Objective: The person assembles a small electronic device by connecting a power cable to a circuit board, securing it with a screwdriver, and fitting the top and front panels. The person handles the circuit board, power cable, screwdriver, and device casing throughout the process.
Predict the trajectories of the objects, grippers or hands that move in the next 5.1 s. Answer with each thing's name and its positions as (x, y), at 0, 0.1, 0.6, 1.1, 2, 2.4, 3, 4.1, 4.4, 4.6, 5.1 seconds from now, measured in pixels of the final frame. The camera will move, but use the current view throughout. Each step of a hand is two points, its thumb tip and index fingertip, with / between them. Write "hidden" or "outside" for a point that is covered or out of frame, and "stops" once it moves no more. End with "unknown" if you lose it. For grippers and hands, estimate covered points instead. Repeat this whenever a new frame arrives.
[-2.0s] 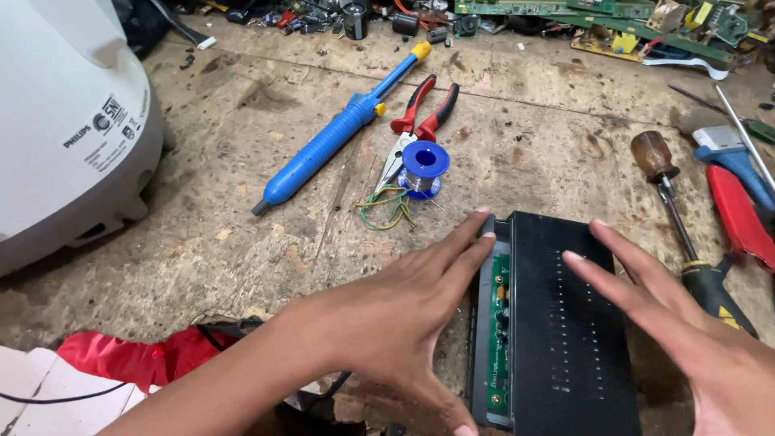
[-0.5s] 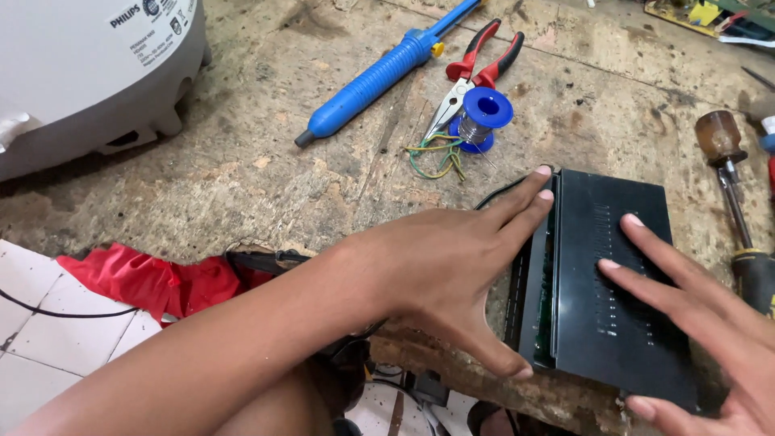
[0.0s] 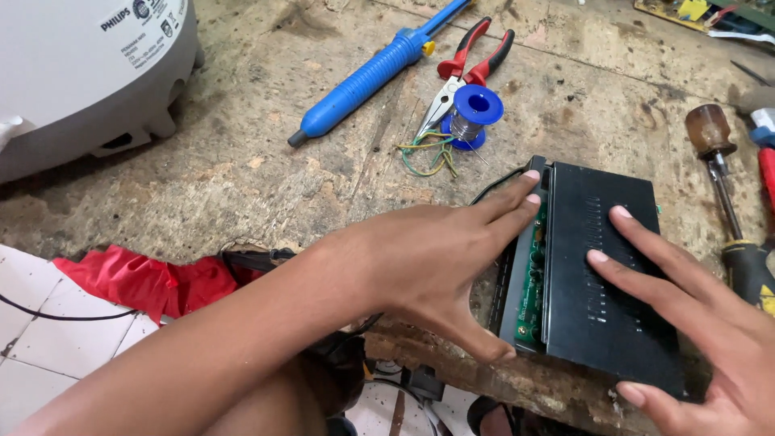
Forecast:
black set-top box: (599, 272) (599, 273) (593, 272) (582, 266) (603, 260) (612, 252) (614, 254) (620, 261) (620, 261) (627, 254) (625, 229)
black front panel: (518, 260) (517, 260) (512, 247) (514, 246) (523, 243) (531, 242) (531, 239) (519, 247) (487, 193) stops
left hand: (508, 366)/(538, 201) (507, 360)/(538, 204) (485, 340)/(533, 194) (492, 339)/(529, 202) (498, 338)/(543, 216) (509, 339)/(560, 156) (514, 338)/(573, 169) (518, 336)/(589, 170) (521, 374)/(600, 188) (564, 356)/(557, 242) (569, 324)/(640, 246)
right hand: (618, 383)/(592, 254) (618, 382)/(596, 254) (604, 373)/(590, 246) (579, 371)/(582, 250) (612, 354)/(600, 242) (621, 370)/(608, 240) (609, 366)/(605, 240) (608, 370)/(607, 239) (608, 369)/(609, 240) (603, 373)/(611, 236) (669, 326)/(696, 238)

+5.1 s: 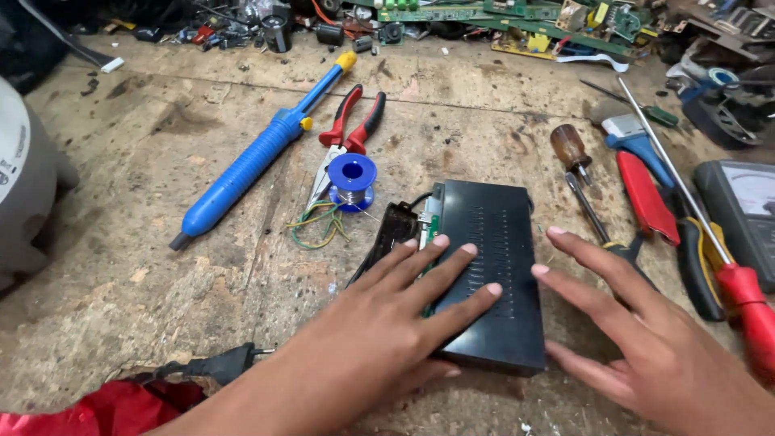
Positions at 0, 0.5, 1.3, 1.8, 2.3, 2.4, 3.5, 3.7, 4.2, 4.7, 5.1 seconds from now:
black set-top box: (484, 272) (500, 257) (506, 247) (503, 240) (512, 240) (507, 242) (518, 264) (510, 267) (501, 274) (503, 257) (506, 254)
left hand: (459, 375)/(495, 289) (460, 352)/(493, 276) (466, 306)/(479, 232) (474, 305)/(482, 234) (499, 374)/(497, 273) (509, 364)/(549, 275) (498, 307)/(534, 286) (493, 322)/(519, 289) (420, 294)/(443, 242) (391, 301)/(429, 239) (418, 287)/(432, 232)
right hand: (550, 352)/(539, 270) (517, 371)/(538, 311) (524, 321)/(548, 287) (538, 311)/(560, 277) (563, 309)/(568, 264) (563, 309)/(561, 262) (557, 357)/(567, 278) (561, 321)/(568, 252) (588, 288)/(593, 223) (576, 297)/(595, 237) (582, 309)/(603, 243)

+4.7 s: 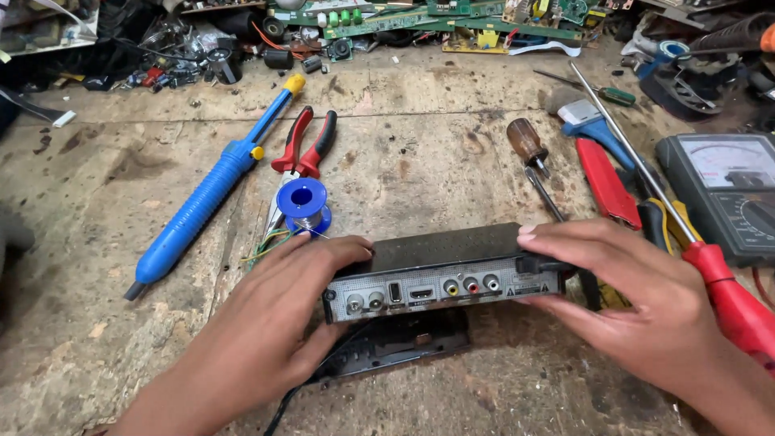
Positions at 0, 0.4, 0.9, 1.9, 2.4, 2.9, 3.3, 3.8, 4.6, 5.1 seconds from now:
black set-top box: (442, 272) (445, 269) (440, 274) (441, 292) (435, 293) (427, 290) (420, 276) (413, 247) (406, 226) (407, 221)
left hand: (339, 330)/(367, 264) (359, 314)/(367, 256) (377, 326)/(385, 253) (369, 336)/(360, 238) (363, 340)/(362, 250) (358, 348)/(358, 252) (354, 315)/(351, 231) (361, 322)/(349, 204) (359, 268)/(361, 219) (361, 262)/(362, 211)
right hand: (519, 305)/(526, 244) (531, 315)/(539, 246) (527, 309)/(543, 254) (553, 347)/(528, 283) (558, 294)/(527, 285) (539, 309)/(499, 246) (530, 359)/(504, 215) (470, 279)/(449, 218) (518, 230)/(519, 202) (501, 220)/(514, 210)

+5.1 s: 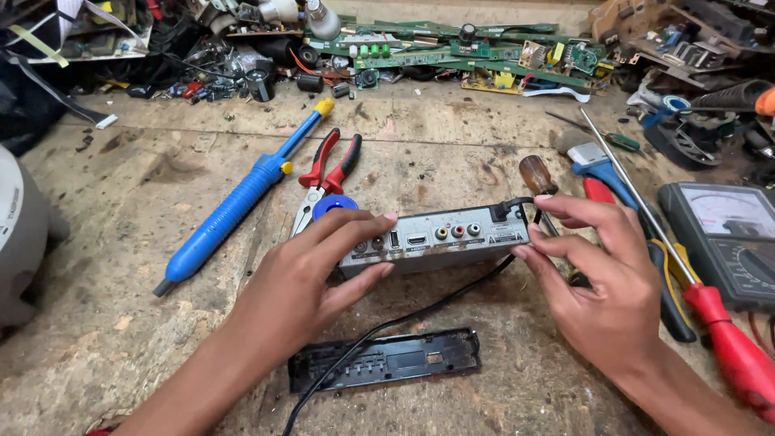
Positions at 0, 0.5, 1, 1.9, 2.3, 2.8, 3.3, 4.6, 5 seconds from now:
black set-top box: (434, 240) (432, 237) (434, 241) (445, 259) (437, 247) (478, 256) (484, 273) (540, 270) (541, 273)
black front panel: (384, 360) (384, 360) (384, 360) (384, 360) (384, 360) (384, 360) (384, 360) (393, 347) (380, 337)
left hand: (390, 275)/(393, 228) (391, 273)/(392, 225) (390, 282)/(382, 225) (427, 322)/(431, 255) (450, 286)/(461, 263) (474, 321)/(427, 269) (456, 332)/(470, 254) (406, 375)/(399, 337) (400, 363)/(396, 316)
right hand: (520, 246)/(532, 238) (520, 253)/(537, 228) (515, 261)/(515, 202) (498, 261)/(487, 227) (481, 314)/(484, 260) (523, 307)/(552, 249) (536, 331)/(540, 277) (580, 322)/(602, 266) (579, 321)/(603, 272)

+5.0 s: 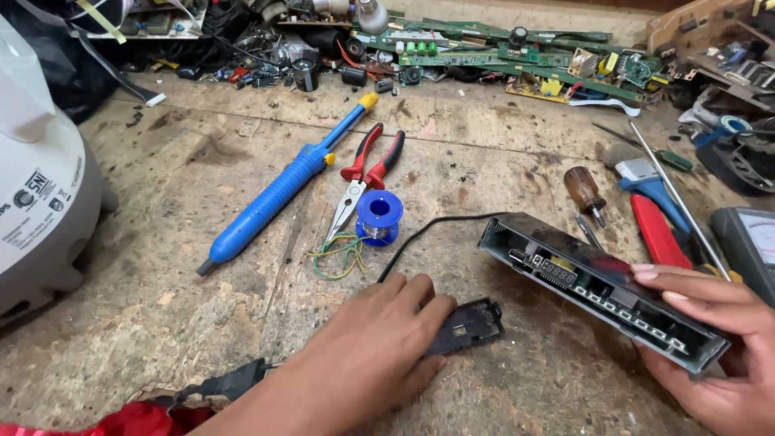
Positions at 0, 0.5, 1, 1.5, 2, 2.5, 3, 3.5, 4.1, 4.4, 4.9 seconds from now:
black set-top box: (599, 288) (599, 292) (594, 295) (592, 295) (594, 296) (599, 291) (598, 303) (586, 288) (592, 296) (592, 299) (609, 309)
black front panel: (424, 337) (461, 310) (458, 346) (456, 351) (467, 319) (526, 314) (489, 335) (556, 317) (584, 309) (586, 313) (608, 311)
left hand: (441, 366)/(440, 318) (470, 307)/(464, 187) (471, 325)/(447, 253) (519, 390)/(437, 314) (437, 347)/(468, 301) (483, 314)/(532, 287) (530, 320)/(499, 221) (552, 332)/(469, 209) (515, 313)/(490, 220) (494, 309)/(490, 244) (533, 330)/(528, 254)
right hand: (638, 342)/(674, 293) (636, 349)/(673, 296) (630, 349)/(668, 295) (634, 352)/(667, 296) (641, 354)/(670, 300) (638, 362)/(671, 300) (631, 363)/(661, 305) (628, 369)/(659, 309) (621, 355)/(643, 296) (623, 344)/(622, 298) (658, 362)/(679, 288)

